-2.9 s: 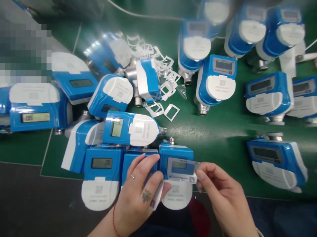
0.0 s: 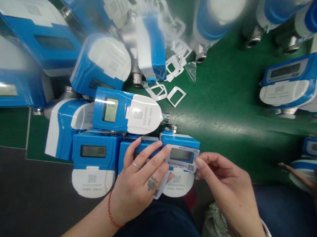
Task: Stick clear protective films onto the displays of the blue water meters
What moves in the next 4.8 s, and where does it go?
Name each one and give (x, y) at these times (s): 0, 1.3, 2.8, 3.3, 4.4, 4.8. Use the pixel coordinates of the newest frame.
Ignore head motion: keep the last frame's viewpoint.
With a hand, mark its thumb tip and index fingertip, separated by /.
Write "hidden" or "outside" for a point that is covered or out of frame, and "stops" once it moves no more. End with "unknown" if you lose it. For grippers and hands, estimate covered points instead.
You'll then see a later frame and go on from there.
blue water meter with white lid: (179, 163) (179, 163) (183, 165) (188, 169) (194, 183) (194, 183)
clear protective display film: (182, 159) (183, 156) (189, 159) (198, 164) (200, 174) (200, 174)
clear protective display film (small stack): (161, 186) (166, 183) (170, 187) hidden (172, 191) outside
left hand: (170, 170)/(169, 169) (173, 169)/(172, 165) (182, 177)/(177, 174) (184, 160)/(179, 152) (196, 193)/(181, 179) outside/(127, 210)
right hand: (195, 160)/(196, 167) (193, 154)/(198, 164) (189, 155)/(192, 140) (193, 154)/(191, 141) (205, 90)/(205, 85) unknown

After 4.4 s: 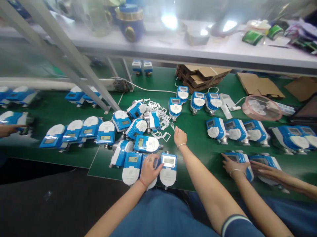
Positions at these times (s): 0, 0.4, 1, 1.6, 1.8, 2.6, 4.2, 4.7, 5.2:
blue water meter with white lid: (168, 169) (168, 169) (175, 166) (196, 120) stops
blue water meter with white lid: (149, 168) (149, 168) (149, 168) (149, 168) (149, 168) (181, 176) (181, 175) (180, 168) (180, 168)
blue water meter with white lid: (132, 168) (132, 168) (132, 168) (132, 168) (132, 168) (163, 171) (164, 172) (162, 165) (162, 165)
blue water meter with white lid: (147, 144) (147, 144) (147, 144) (147, 144) (147, 144) (147, 144) hidden (144, 166) (144, 166)
clear protective display film: (169, 161) (169, 161) (176, 159) (198, 114) stops
clear protective display film (small stack): (156, 163) (131, 170) (141, 174) (119, 187) (112, 181) (149, 174) hidden (154, 176) (157, 175)
left hand: (164, 162)/(160, 160) (139, 166)/(139, 166) (149, 172)/(147, 174) (126, 179)/(125, 180) (122, 171)/(118, 174) (150, 167)/(151, 167) unknown

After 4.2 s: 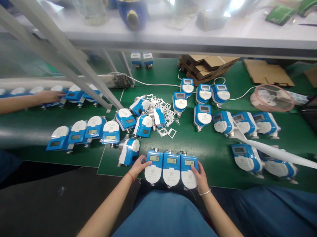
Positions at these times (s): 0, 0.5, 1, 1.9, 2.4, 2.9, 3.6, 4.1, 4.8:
clear protective display film (small stack): hidden (167, 179) (171, 179) (168, 186) (173, 192) (175, 192) (169, 189) (170, 187) (140, 166)
right hand: (192, 165)/(194, 160) (177, 171)/(176, 166) (182, 177)/(178, 172) (182, 181)/(182, 173) (187, 192)/(182, 184) (186, 187)/(184, 182) (186, 192)/(181, 183) (182, 186)/(176, 179) (177, 173)/(174, 177)

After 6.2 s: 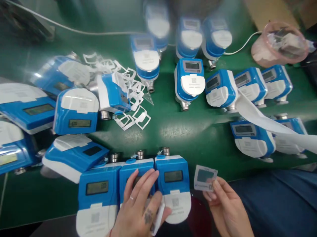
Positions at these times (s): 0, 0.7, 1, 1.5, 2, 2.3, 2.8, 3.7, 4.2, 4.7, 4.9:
blue water meter with white lid: (174, 188) (174, 188) (174, 188) (174, 188) (174, 188) (174, 188) (174, 188) (174, 188) (173, 187) (197, 151) (208, 129)
clear protective display film: (206, 178) (179, 182) (176, 180) (174, 180) (174, 180) (173, 179) (173, 178) (178, 176) (173, 177) (202, 140) (215, 117)
clear protective display film (small stack): (158, 217) (157, 217) (157, 217) (157, 215) (158, 215) (158, 215) (158, 214) (168, 212) outside outside outside
left hand: (168, 201)/(163, 197) (165, 201)/(160, 198) (164, 201)/(159, 196) (166, 200)/(162, 195) (166, 200)/(163, 195) (166, 200)/(163, 195) (166, 198)/(163, 194) (177, 198)/(173, 191) (157, 226)/(166, 218) (131, 232)/(136, 212) (117, 223)/(130, 212)
right hand: (214, 181)/(212, 182) (191, 183)/(191, 186) (186, 183)/(187, 185) (185, 184)/(187, 186) (185, 183)/(187, 186) (185, 181)/(187, 185) (184, 177)/(186, 185) (186, 176)/(190, 177) (181, 177)/(184, 159) (203, 144)/(197, 147) (216, 121)/(211, 122)

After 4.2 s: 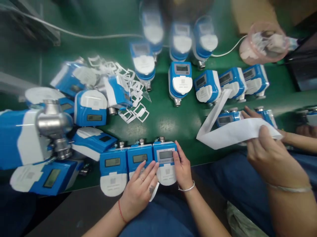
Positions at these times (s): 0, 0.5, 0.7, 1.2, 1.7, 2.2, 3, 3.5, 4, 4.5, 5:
blue water meter with white lid: (166, 163) (184, 138) (194, 121) (196, 111) stops
clear protective display film: (166, 155) (188, 129) (199, 111) (201, 101) stops
clear protective display film (small stack): (154, 192) (128, 186) (129, 183) (120, 199) outside hidden hidden outside (126, 202) (149, 181) (161, 155)
white film backing frame: hidden hidden hidden hidden hidden hidden (132, 172) (142, 112) stops
left hand: (154, 182)/(160, 178) (138, 177)/(140, 170) (130, 172)/(136, 170) (127, 195)/(140, 171) outside/(132, 197) unknown
right hand: (171, 155)/(175, 144) (189, 132)/(185, 134) (200, 114)/(197, 115) (135, 198)/(125, 189) unknown

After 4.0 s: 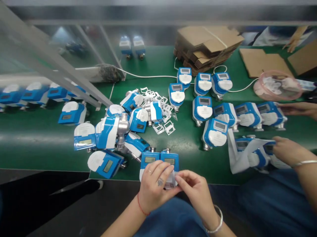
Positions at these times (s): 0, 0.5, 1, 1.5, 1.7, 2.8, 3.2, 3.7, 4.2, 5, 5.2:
clear protective display film (small stack): (172, 179) (179, 178) (186, 162) (170, 162) (170, 161) stops
left hand: (181, 186)/(174, 169) (177, 186)/(173, 171) (165, 168)/(160, 159) (165, 169)/(161, 157) (165, 168)/(161, 157) (165, 169)/(164, 162) (165, 169)/(163, 162) (165, 169)/(164, 161) (169, 168)/(171, 160) (170, 167)/(172, 160) (166, 176)/(172, 172)
right hand: (174, 178)/(175, 181) (187, 177)/(187, 181) (188, 159)/(187, 163) (176, 162)/(178, 164) (175, 161)/(176, 164) (174, 160)/(176, 163) (174, 159)/(176, 163) (174, 158)/(176, 163) (173, 157)/(176, 163) (173, 157)/(177, 162) (174, 156)/(181, 153)

